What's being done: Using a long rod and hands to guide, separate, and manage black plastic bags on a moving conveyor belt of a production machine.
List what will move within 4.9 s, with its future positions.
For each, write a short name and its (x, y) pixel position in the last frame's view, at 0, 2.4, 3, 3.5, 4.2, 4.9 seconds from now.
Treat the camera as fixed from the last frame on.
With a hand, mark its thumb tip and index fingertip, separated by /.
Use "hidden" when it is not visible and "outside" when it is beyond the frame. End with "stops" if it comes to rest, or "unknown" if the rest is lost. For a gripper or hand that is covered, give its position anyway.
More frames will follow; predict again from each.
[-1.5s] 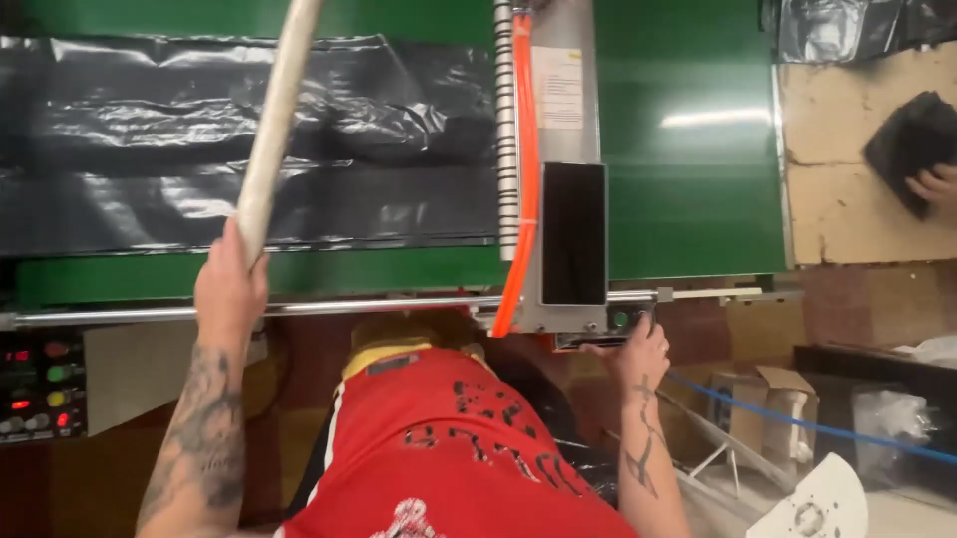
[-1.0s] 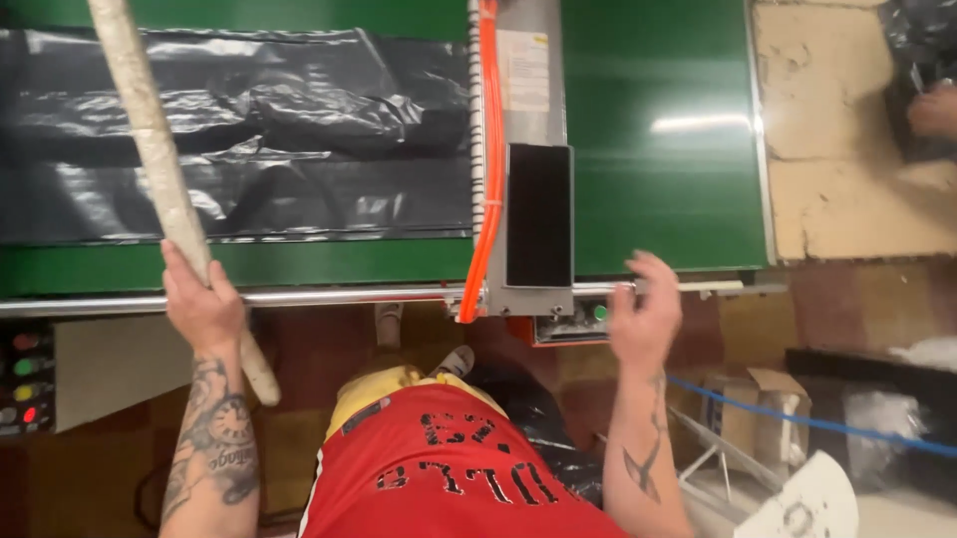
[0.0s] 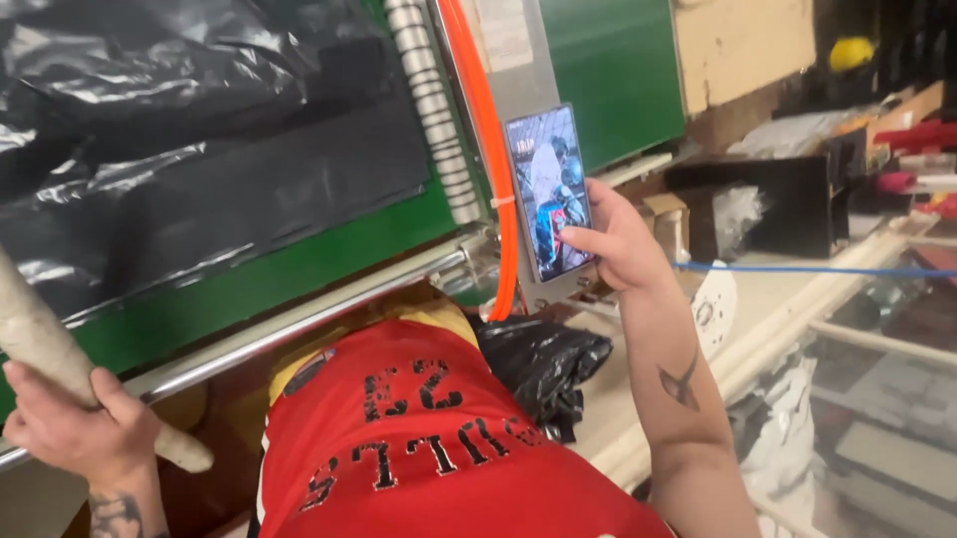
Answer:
long white wrapped rod: (37, 344) hidden (72, 380) (64, 376) (67, 376) (53, 374)
right hand: (560, 233)/(553, 186) (643, 325)/(623, 243) (637, 306)/(640, 250) (635, 304)/(616, 260) (640, 306)/(607, 263) (617, 315)/(598, 255)

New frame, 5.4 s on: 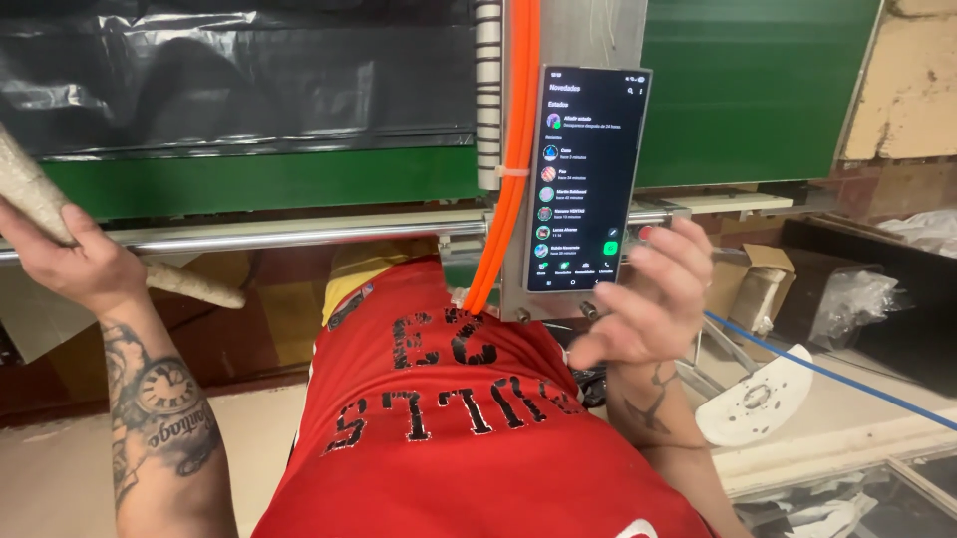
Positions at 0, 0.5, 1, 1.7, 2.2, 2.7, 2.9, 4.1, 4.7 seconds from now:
long white wrapped rod: (27, 187) (9, 154) outside outside outside (42, 128) (9, 135) (56, 189) (60, 182)
left hand: (61, 207)/outside (71, 203)/outside outside outside outside (130, 220)/(56, 205) (111, 215)/(36, 205) (100, 217)/(32, 212) (101, 213)/(35, 208)
right hand: (581, 365)/(606, 282) (630, 238)/(663, 227) (648, 230)/(656, 231) (581, 362)/(609, 358) (598, 357)/(624, 292) (565, 324)/(595, 209) (574, 363)/(614, 267) (560, 347)/(589, 291) (571, 338)/(595, 292)

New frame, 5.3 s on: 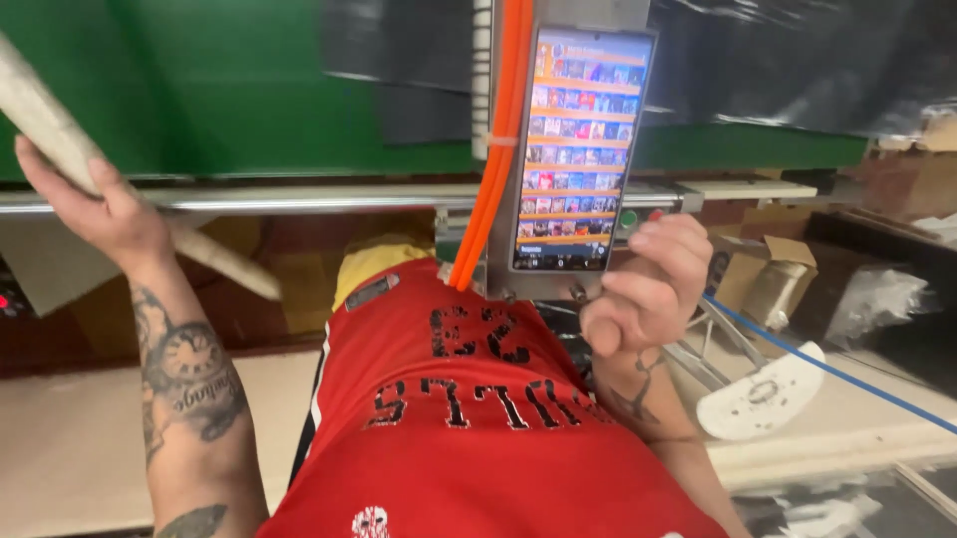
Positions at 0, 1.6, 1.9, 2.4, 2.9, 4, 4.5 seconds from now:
long white wrapped rod: (45, 123) outside outside outside outside outside outside
smartphone: (580, 151) (580, 151) (580, 151) (580, 151) (580, 151) (599, 66) (596, 26)
left hand: (89, 158)/(18, 145) outside (45, 135)/outside (29, 131)/outside outside (115, 188)/(34, 172) outside
right hand: (608, 351)/(610, 276) (571, 321)/(583, 253) (571, 326)/(582, 263) (553, 319)/(604, 204) (589, 324)/(632, 232) (561, 212)/(604, 155) (538, 312)/(512, 311)

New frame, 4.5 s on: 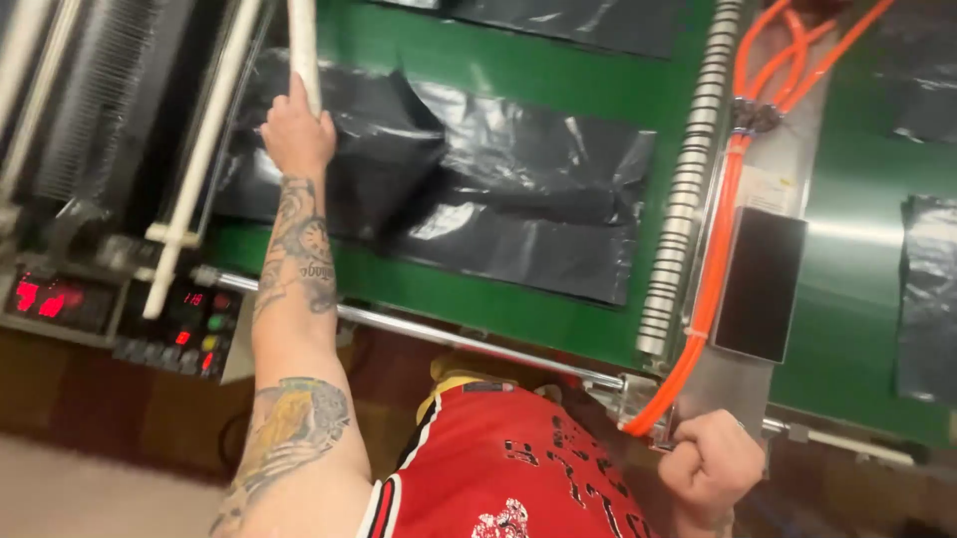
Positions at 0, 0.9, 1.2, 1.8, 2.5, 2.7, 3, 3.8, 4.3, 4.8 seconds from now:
long white wrapped rod: (304, 52) (509, 150) (383, 168) (400, 53) (531, 133) (364, 66) (261, 54) (637, 107) (487, 74) (282, 46)
left hand: (325, 115)/(293, 72) (505, 195)/(508, 169) (333, 250)/(320, 217) (319, 250)/(305, 217) (279, 234)/(277, 214) (277, 237)/(285, 245) (280, 238)/(285, 245) (269, 241)/(280, 245) (269, 239)/(275, 248) (267, 242)/(272, 248)
right hand: (701, 451)/(678, 446) (497, 351)/(537, 296) (399, 264)/(419, 205) (383, 98)/(410, 76) (510, 175)/(551, 152) (361, 140)/(390, 97) (286, 130)/(286, 76) (613, 150)/(636, 126) (475, 148)/(497, 113) (299, 112)/(299, 65)

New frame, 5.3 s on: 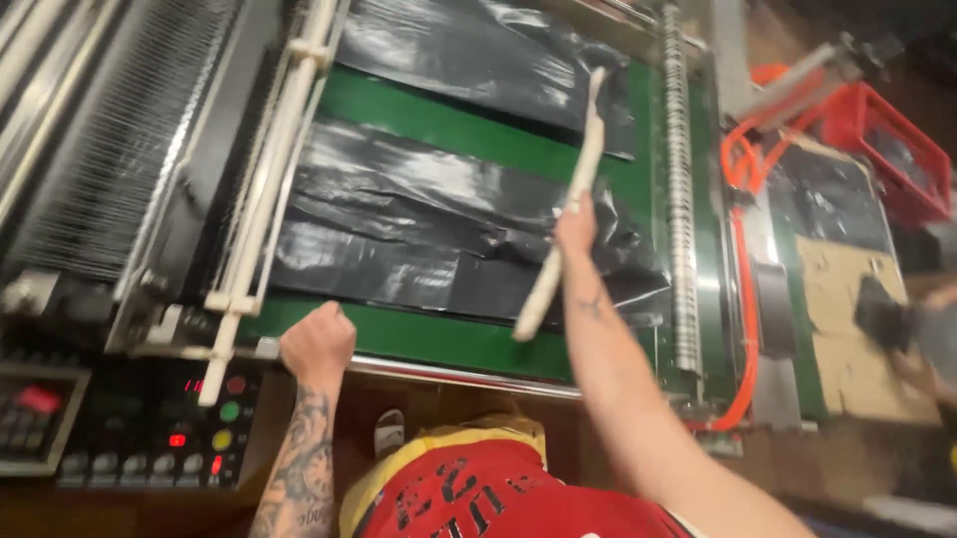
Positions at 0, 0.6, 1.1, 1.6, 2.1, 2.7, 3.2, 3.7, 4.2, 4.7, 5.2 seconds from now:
long white wrapped rod: (583, 179) (596, 175) (378, 161) (524, 168) (570, 191) (435, 164) (497, 164) (623, 188) (461, 153) (403, 144) (634, 196)
right hand: (562, 210)/(580, 191) (581, 216)/(609, 191) (410, 223)/(407, 183) (512, 200)/(531, 184) (560, 234)/(584, 213) (450, 223)/(459, 176) (486, 191)/(504, 171) (610, 224)/(630, 201) (464, 201)/(472, 162) (402, 180)/(416, 150) (623, 216)/(641, 197)

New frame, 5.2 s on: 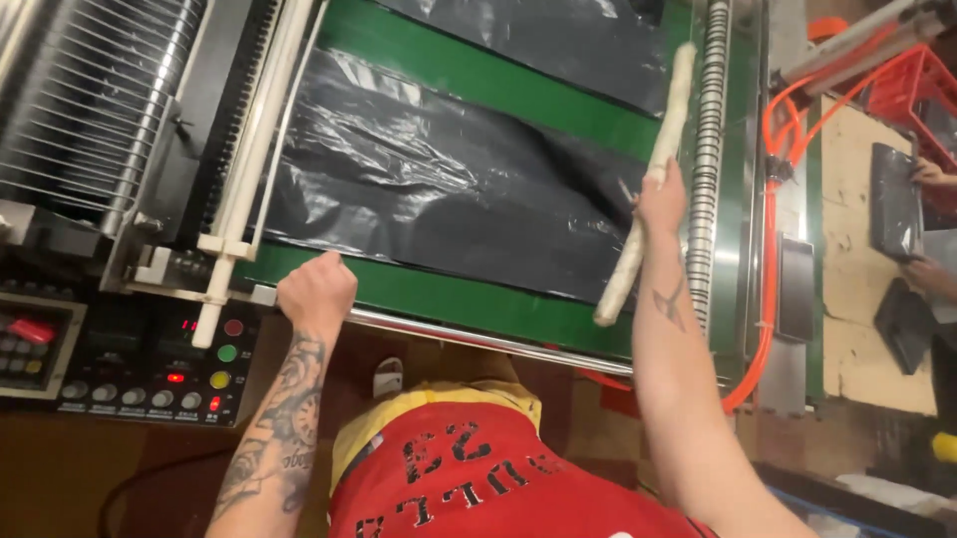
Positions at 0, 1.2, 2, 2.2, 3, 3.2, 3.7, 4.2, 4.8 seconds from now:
long white wrapped rod: (662, 157) (439, 105) (344, 138) (279, 159) (358, 166) (366, 138) (413, 54) (623, 54) (504, 33)
black plastic bag: hidden (382, 169) (433, 170) (423, 186) (470, 186) stops
left hand: (335, 271)/(336, 276) (343, 275)/(347, 281) (392, 206)/(364, 182) (353, 269)/(327, 260) (360, 291)/(324, 247) (358, 289)/(326, 255) (404, 264)/(370, 221) (379, 287)/(361, 256) (385, 261)/(357, 251)
right hand: (649, 178)/(670, 158) (431, 125)/(454, 93) (566, 187)/(584, 175) (584, 202)/(602, 191) (543, 331)/(554, 335) (535, 332)/(552, 354) (483, 340)/(483, 300) (579, 333)/(580, 319) (521, 263)/(543, 212)

